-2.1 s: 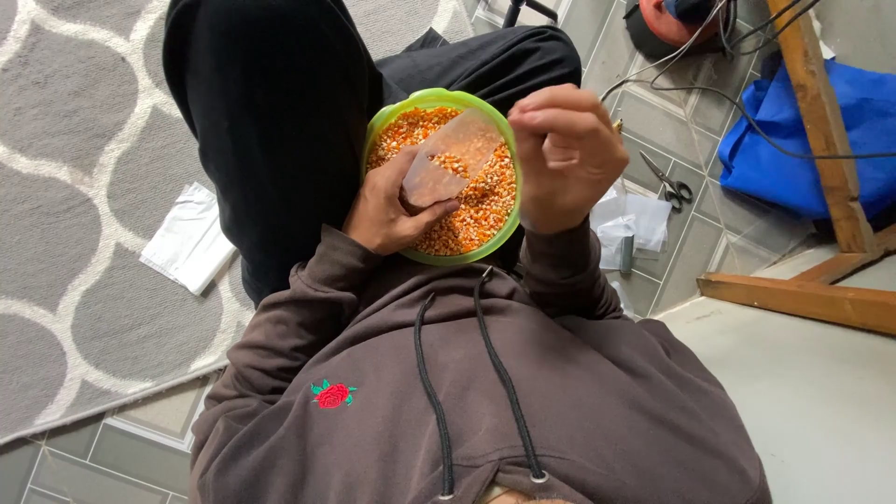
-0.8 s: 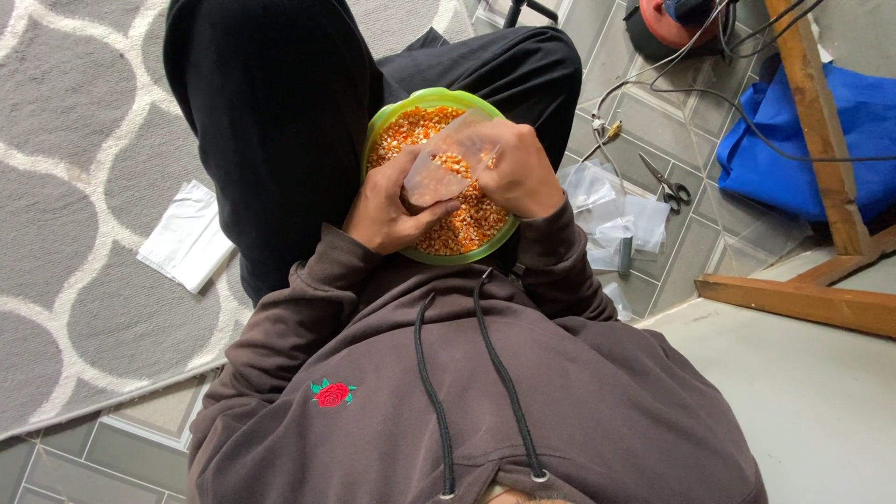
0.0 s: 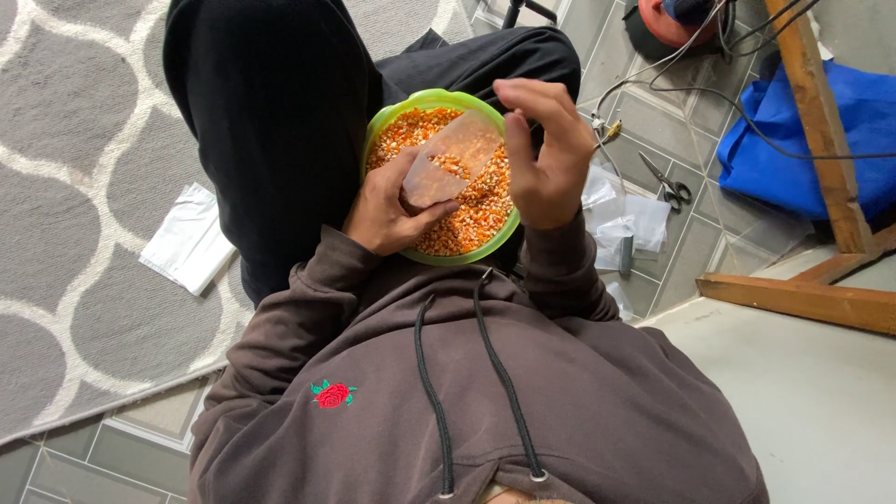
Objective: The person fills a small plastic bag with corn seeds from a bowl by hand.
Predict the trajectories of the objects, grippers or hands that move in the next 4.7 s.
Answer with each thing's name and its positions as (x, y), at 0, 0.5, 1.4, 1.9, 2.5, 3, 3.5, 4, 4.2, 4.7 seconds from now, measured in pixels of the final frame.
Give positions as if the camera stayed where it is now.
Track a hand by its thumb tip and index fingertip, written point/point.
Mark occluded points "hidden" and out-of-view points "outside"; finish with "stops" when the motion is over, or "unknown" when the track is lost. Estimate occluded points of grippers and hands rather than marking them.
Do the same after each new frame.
right hand: (507, 114)/(493, 97) (456, 164)/(461, 160) (490, 143)/(484, 126) (469, 152)/(456, 142) (458, 152)/(450, 152) (496, 102)/(494, 94) (512, 102)/(504, 89) (441, 157)/(424, 148) (440, 154)/(423, 147) (433, 159)/(426, 150)

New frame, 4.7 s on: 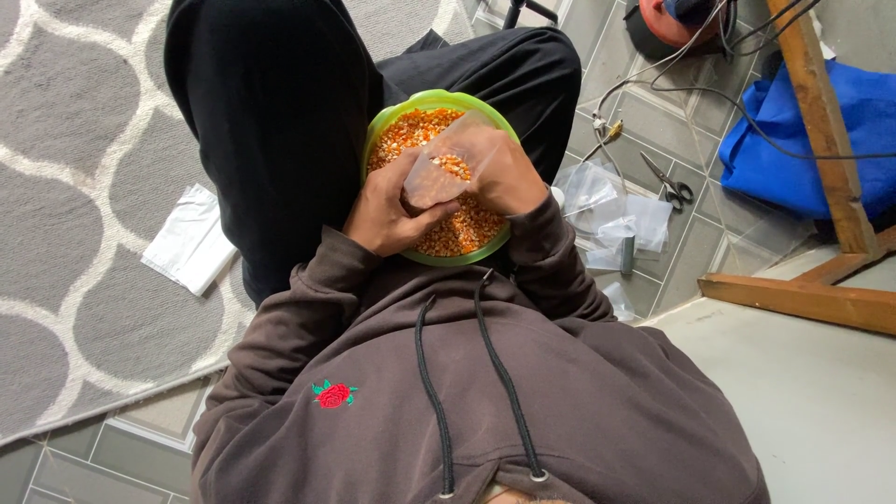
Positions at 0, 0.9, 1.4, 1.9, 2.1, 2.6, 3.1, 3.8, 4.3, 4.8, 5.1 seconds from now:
right hand: (433, 159)/(426, 150) (475, 146)/(470, 134) (452, 144)/(442, 131) (441, 166)/(445, 154) (445, 163)/(445, 153) (436, 166)/(434, 160) (439, 166)/(427, 158) (448, 144)/(442, 148) (484, 147)/(481, 141) (451, 167)/(427, 146) (448, 167)/(436, 152)

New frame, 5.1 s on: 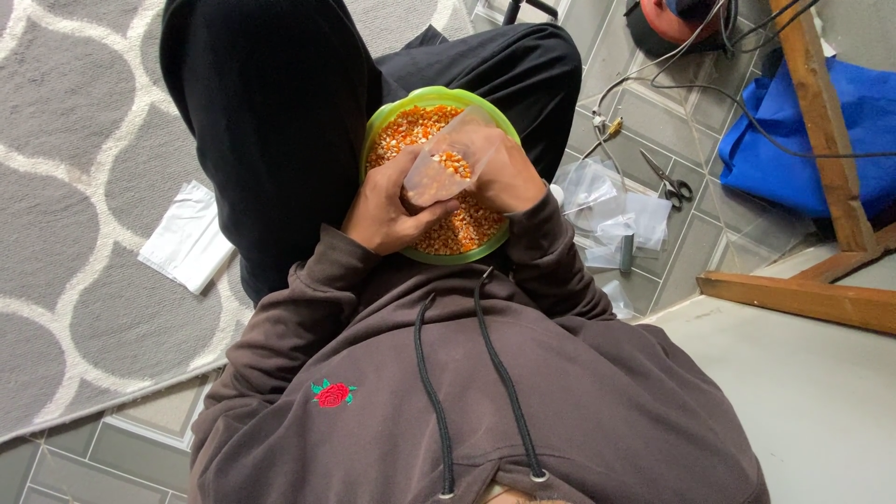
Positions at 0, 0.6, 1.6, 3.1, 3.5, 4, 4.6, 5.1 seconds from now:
right hand: (447, 163)/(435, 148) (503, 95)/(501, 85) (450, 157)/(445, 145) (438, 151)/(429, 146) (435, 150)/(431, 148) (488, 115)/(492, 115) (443, 159)/(431, 149) (446, 130)/(438, 116)

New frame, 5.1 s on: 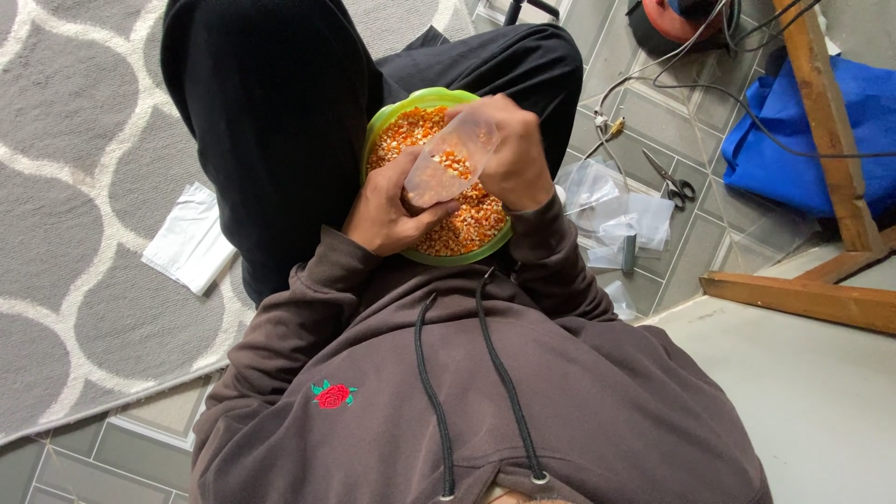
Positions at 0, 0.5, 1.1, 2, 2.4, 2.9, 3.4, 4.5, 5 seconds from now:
right hand: (448, 130)/(439, 116) (499, 113)/(485, 99) (441, 155)/(434, 151) (435, 155)/(437, 149) (473, 116)/(466, 95) (468, 137)/(465, 135) (490, 162)/(477, 169) (449, 156)/(456, 172) (499, 99)/(497, 95)

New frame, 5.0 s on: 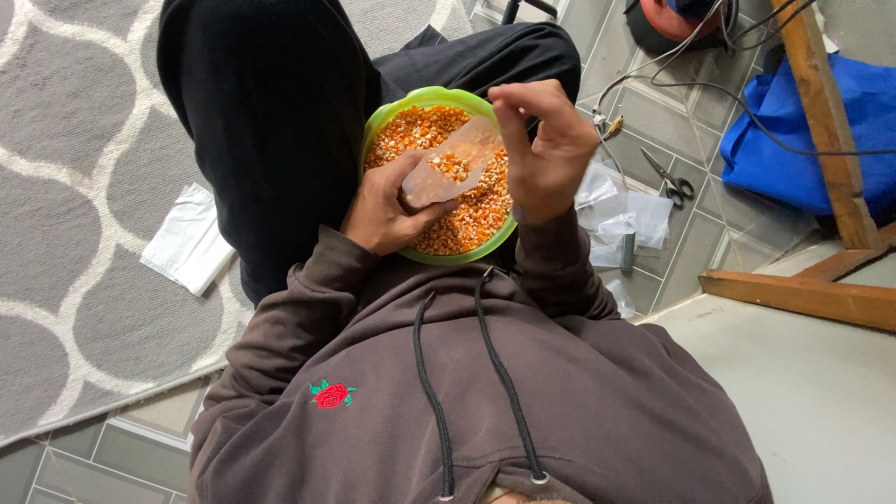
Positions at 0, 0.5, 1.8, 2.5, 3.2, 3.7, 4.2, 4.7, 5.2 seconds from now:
right hand: (497, 99)/(494, 94) (507, 100)/(494, 75) (478, 113)/(472, 98) (508, 113)/(494, 90) (460, 149)/(450, 140) (475, 131)/(471, 124) (462, 138)/(449, 126) (443, 140)/(434, 129) (493, 102)/(499, 91)

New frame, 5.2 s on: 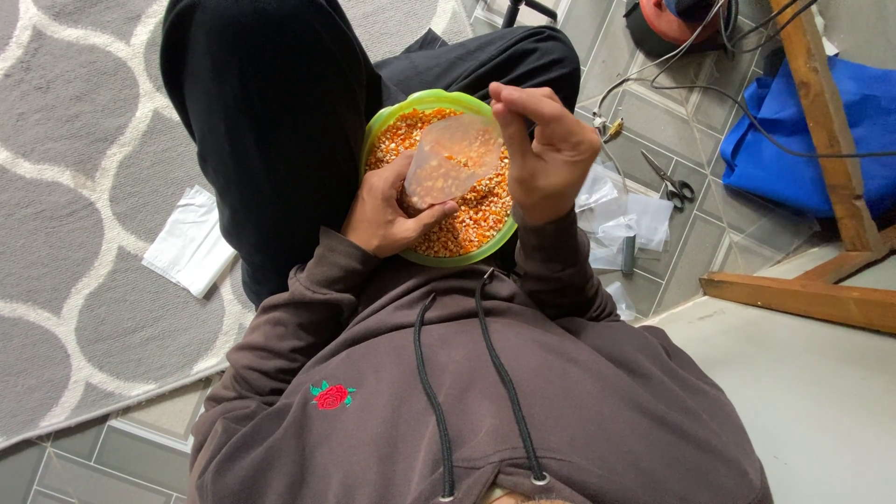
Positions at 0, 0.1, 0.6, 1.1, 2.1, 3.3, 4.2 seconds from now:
small clear plastic bag with corn seeds: (451, 160) (450, 159) (451, 161) (451, 163) (447, 162) (458, 165) (419, 154)
left hand: (456, 207)/(442, 152) (457, 207)/(441, 148) (457, 205)/(444, 159) (460, 205)/(443, 162) (457, 204)/(444, 159) (461, 209)/(446, 160) (447, 197)/(434, 168)
right hand: (494, 105)/(499, 94) (491, 114)/(500, 105) (479, 124)/(472, 98) (441, 168)/(431, 145) (480, 159)/(476, 147) (579, 482)/(473, 459) (502, 217)/(542, 144)

